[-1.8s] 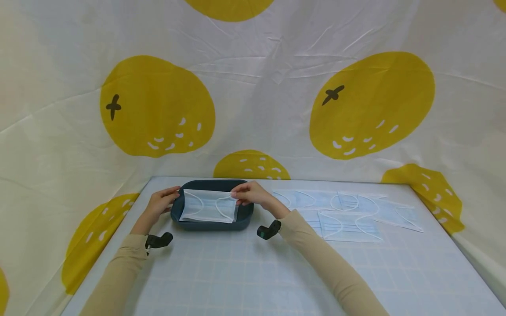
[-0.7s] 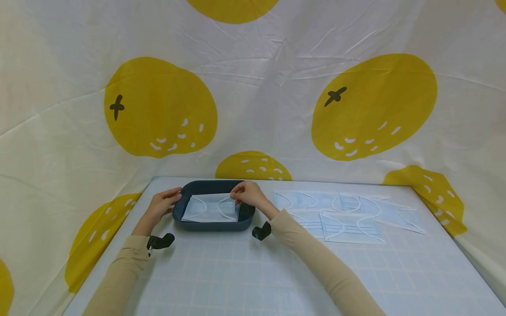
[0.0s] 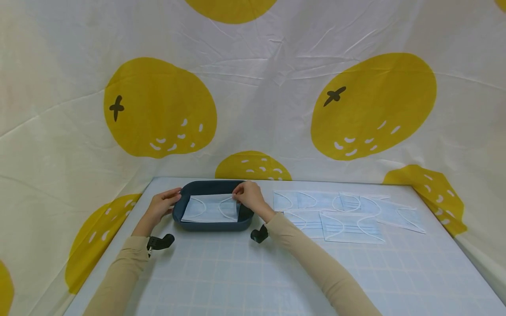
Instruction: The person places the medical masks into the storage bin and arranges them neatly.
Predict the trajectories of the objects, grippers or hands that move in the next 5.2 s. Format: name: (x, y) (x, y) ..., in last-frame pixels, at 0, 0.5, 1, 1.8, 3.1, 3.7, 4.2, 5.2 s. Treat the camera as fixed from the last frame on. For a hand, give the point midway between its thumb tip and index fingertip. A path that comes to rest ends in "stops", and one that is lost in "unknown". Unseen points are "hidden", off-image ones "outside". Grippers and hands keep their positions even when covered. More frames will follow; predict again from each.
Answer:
right hand: (231, 197) (235, 193) (244, 190) (269, 191) (327, 203) (367, 214) (392, 222) (418, 215)

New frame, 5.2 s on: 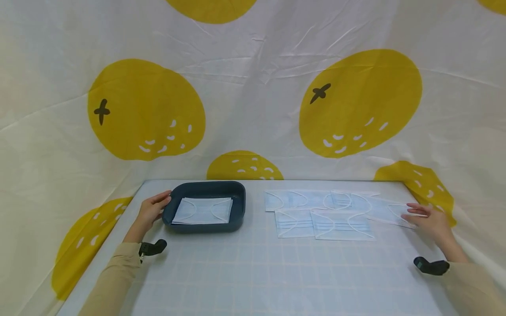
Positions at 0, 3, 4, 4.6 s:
light blue medical mask: (383, 210) hidden (391, 213) (398, 208)

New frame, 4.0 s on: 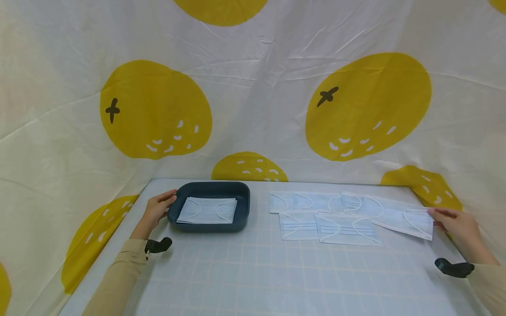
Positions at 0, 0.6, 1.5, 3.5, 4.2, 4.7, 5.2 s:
light blue medical mask: (398, 218) (404, 213) (406, 213) (378, 203) (350, 209) (331, 212) (312, 212)
right hand: (437, 212) (446, 209) (446, 205) (407, 196) (381, 199) (360, 201) (338, 201)

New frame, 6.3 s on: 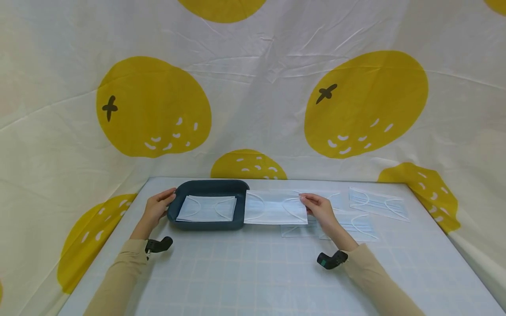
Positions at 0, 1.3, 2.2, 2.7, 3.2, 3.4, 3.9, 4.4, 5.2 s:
light blue medical mask: (275, 208) (237, 202) (225, 197) (216, 199) (206, 202) (204, 203) (203, 206) stops
right hand: (301, 198) (262, 191) (249, 185) (238, 184) (228, 186) (226, 187) (223, 193) stops

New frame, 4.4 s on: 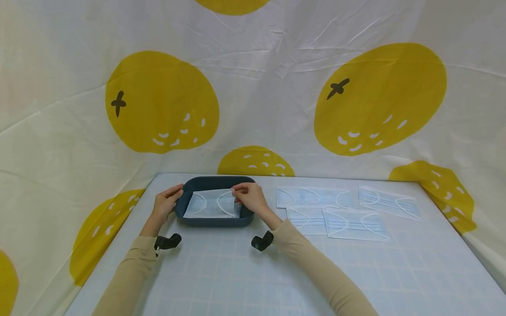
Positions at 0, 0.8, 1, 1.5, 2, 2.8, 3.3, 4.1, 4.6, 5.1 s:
right hand: (230, 192) (233, 191) (234, 190) (241, 191) (254, 191) (288, 196) (313, 201) (355, 208) (376, 212) (383, 215)

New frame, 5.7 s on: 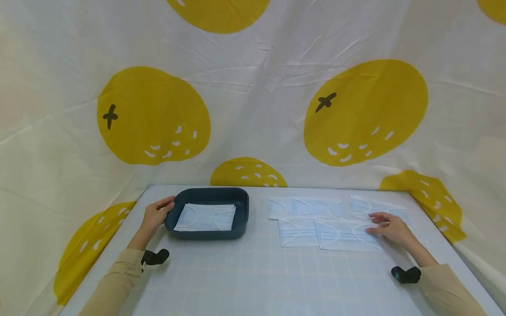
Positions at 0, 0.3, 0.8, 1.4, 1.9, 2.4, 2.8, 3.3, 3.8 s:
light blue medical mask: (348, 235) (348, 235) (347, 235) (348, 236) (349, 238) (351, 236) (354, 230) (349, 223) (334, 221)
right hand: (371, 225) (369, 225) (369, 227) (376, 230) (377, 228) (382, 226) (388, 221) (383, 218) (367, 216)

